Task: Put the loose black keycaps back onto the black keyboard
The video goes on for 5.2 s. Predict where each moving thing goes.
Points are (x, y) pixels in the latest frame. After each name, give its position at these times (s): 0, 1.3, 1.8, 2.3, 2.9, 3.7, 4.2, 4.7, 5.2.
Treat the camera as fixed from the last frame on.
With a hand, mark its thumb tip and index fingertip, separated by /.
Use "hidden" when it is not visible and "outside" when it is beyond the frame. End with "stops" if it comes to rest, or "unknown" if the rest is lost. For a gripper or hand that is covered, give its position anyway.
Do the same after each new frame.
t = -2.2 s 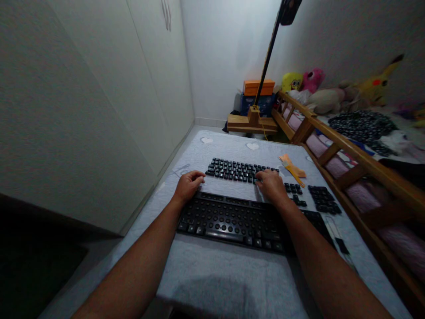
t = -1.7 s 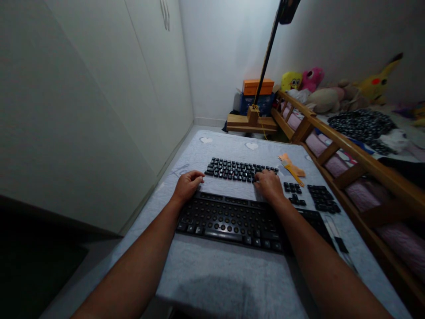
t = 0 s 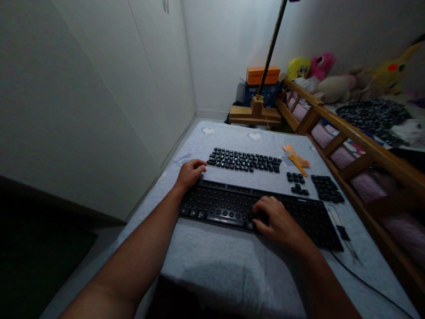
black keycap: (254, 214) (250, 215) (248, 215) (249, 214) (254, 213) (268, 209) (270, 209) (274, 208) (274, 210)
right hand: (257, 220)/(255, 217) (254, 218)/(248, 215) (252, 218)/(244, 214) (253, 217)/(246, 215) (257, 218)/(252, 214) (270, 211)/(266, 204) (274, 211)/(267, 203) (279, 213)/(275, 202) (277, 215)/(274, 206)

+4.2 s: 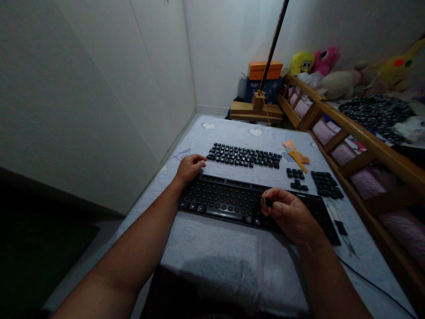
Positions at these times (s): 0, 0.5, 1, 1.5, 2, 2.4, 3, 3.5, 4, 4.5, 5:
black keycap: (269, 203) (273, 202) (272, 204) (271, 200) (268, 200) (266, 198) (264, 205) (261, 207) (261, 209) (261, 209) (264, 204)
right hand: (272, 205)/(266, 198) (278, 206)/(274, 196) (275, 209)/(273, 200) (275, 200)/(268, 194) (273, 200)/(267, 196) (270, 201)/(264, 195) (268, 206)/(266, 200) (263, 213)/(264, 200) (264, 216)/(262, 203) (264, 213)/(262, 205) (269, 202)/(262, 199)

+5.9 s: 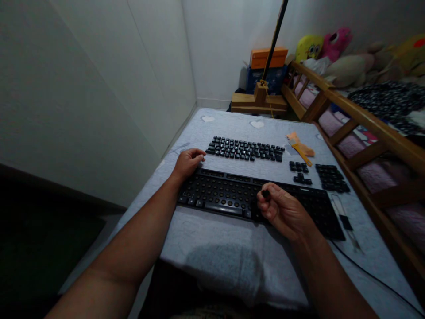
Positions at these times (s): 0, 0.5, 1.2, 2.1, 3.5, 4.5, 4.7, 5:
black keycap: (266, 195) (263, 197) (255, 196) (252, 203) (252, 206) stops
right hand: (268, 189)/(266, 191) (265, 191)/(263, 193) (252, 200)/(251, 193) (253, 204)/(253, 206) (257, 208)/(251, 206) (256, 208)/(251, 207) (255, 208)/(252, 211) (256, 208)/(252, 211)

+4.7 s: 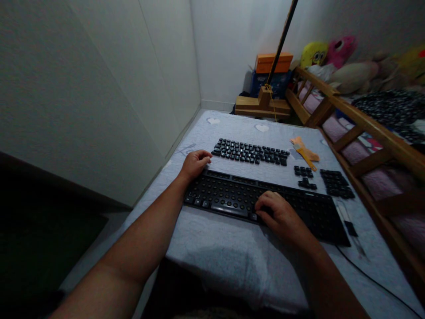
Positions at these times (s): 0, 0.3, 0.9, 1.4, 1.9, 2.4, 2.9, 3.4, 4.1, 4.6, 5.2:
black keycap: (257, 162) (257, 162) (257, 162) (257, 162) (257, 162) (257, 162) (257, 162) (257, 162) (257, 162) (257, 161) (256, 180)
right hand: (260, 210)/(257, 214) (260, 210)/(257, 214) (257, 207)/(255, 212) (257, 207)/(255, 212) (258, 207)/(255, 212) (258, 206)/(256, 212) (263, 202)/(259, 206) (259, 204)/(258, 204) (259, 163)/(258, 160) (258, 163)/(259, 162) (258, 185)/(258, 183)

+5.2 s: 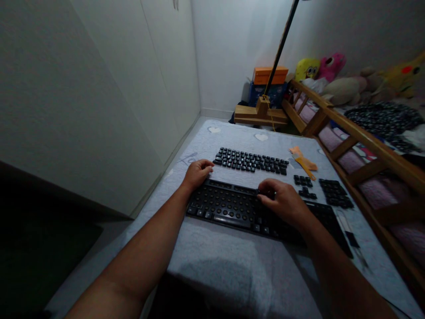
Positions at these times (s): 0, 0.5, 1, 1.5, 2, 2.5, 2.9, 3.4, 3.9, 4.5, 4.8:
black keycap: (259, 191) (256, 215) (253, 217) (253, 217) (252, 217) (252, 216) (252, 216) (252, 217) (252, 217) (251, 216) hidden
right hand: (260, 196)/(259, 193) (259, 218)/(254, 216) (256, 220)/(253, 219) (256, 219)/(253, 219) (257, 221)/(253, 220) (255, 218)/(252, 220) (255, 219)/(252, 219) (256, 217)/(252, 220) (254, 216)/(251, 219) stops

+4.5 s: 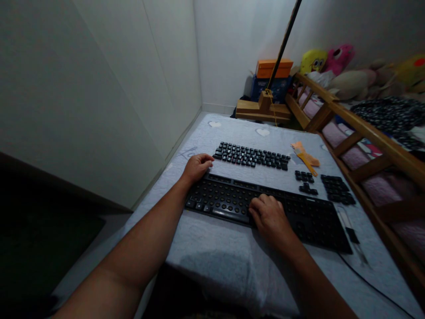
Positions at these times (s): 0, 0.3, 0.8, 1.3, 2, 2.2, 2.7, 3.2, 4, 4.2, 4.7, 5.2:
black keycap: (253, 166) (253, 166) (253, 166) (253, 166) (253, 166) (253, 166) (253, 166) (253, 164) (256, 168) (256, 186) (245, 210) (245, 210)
right hand: (252, 209)/(251, 213) (252, 208)/(250, 214) (252, 208)/(249, 213) (252, 208)/(249, 212) (254, 208)/(251, 211) (258, 205)/(252, 206) (262, 172)/(260, 170) (255, 166)/(253, 162) (258, 171)/(257, 168) (258, 190)/(256, 186) (249, 213)/(242, 210) (249, 214)/(243, 211)

